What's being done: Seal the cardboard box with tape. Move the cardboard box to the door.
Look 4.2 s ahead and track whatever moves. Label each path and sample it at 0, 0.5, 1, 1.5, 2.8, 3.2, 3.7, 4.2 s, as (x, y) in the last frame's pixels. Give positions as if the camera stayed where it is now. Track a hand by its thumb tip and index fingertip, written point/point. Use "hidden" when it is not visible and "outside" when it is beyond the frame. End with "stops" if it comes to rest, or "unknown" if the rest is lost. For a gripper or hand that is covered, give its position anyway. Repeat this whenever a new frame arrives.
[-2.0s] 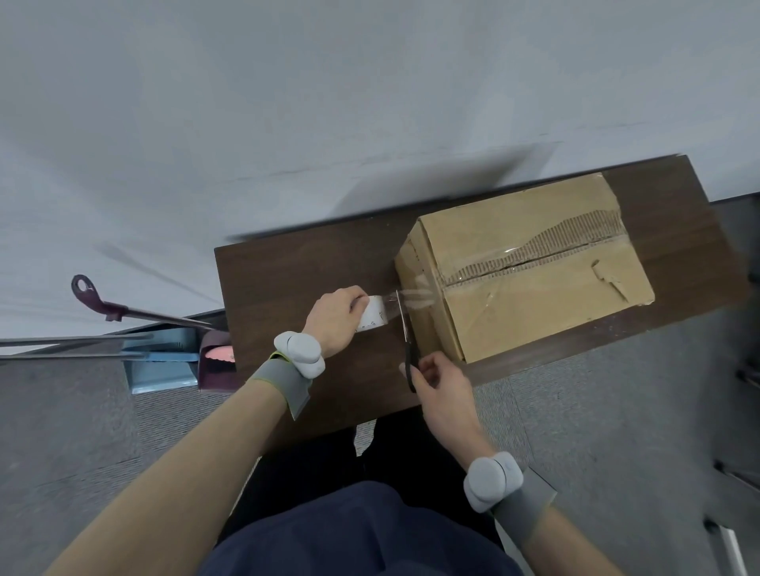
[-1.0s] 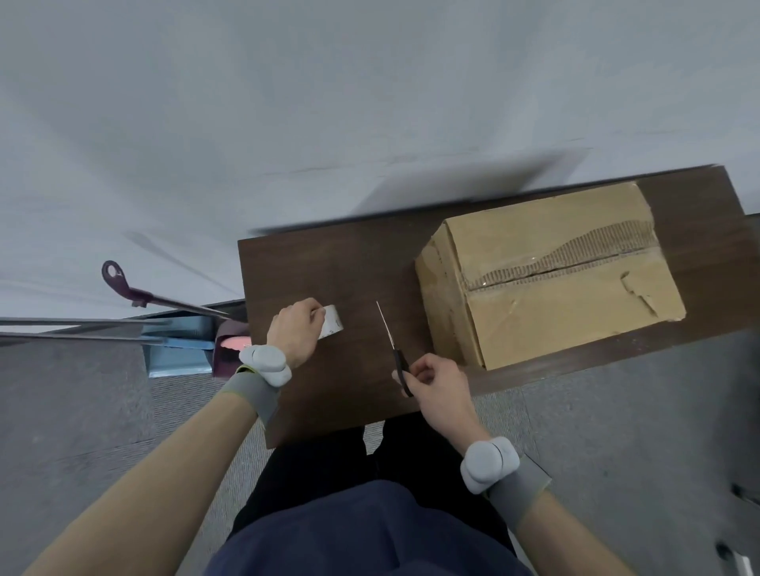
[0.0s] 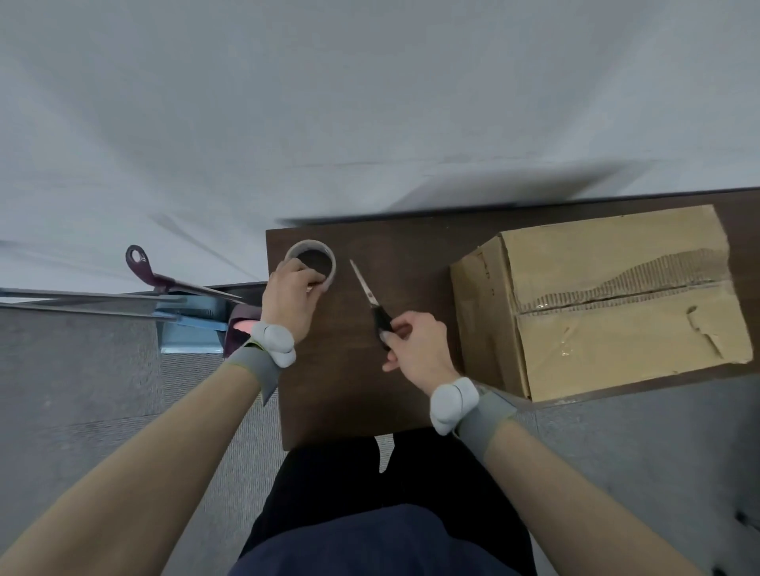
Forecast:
brown cardboard box: (608, 302) (608, 302) (608, 302) (608, 302) (611, 303) (605, 299) (616, 334) (643, 394)
black-handled scissors: (378, 311) (314, 260) (309, 263) stops
left hand: (320, 285)/(320, 282) (317, 278)/(307, 264) (311, 289)/(297, 272) (455, 298)/(451, 304) (537, 301)/(499, 283) (529, 295)/(496, 276) (534, 334)/(499, 314) (561, 392)/(526, 371)
right hand: (386, 336)/(390, 324) (332, 300)/(324, 282) (373, 269)/(365, 262) (535, 242)/(533, 228) (659, 282)/(726, 258) (691, 266)/(718, 264) (706, 309)/(717, 302) (753, 385)/(730, 367)

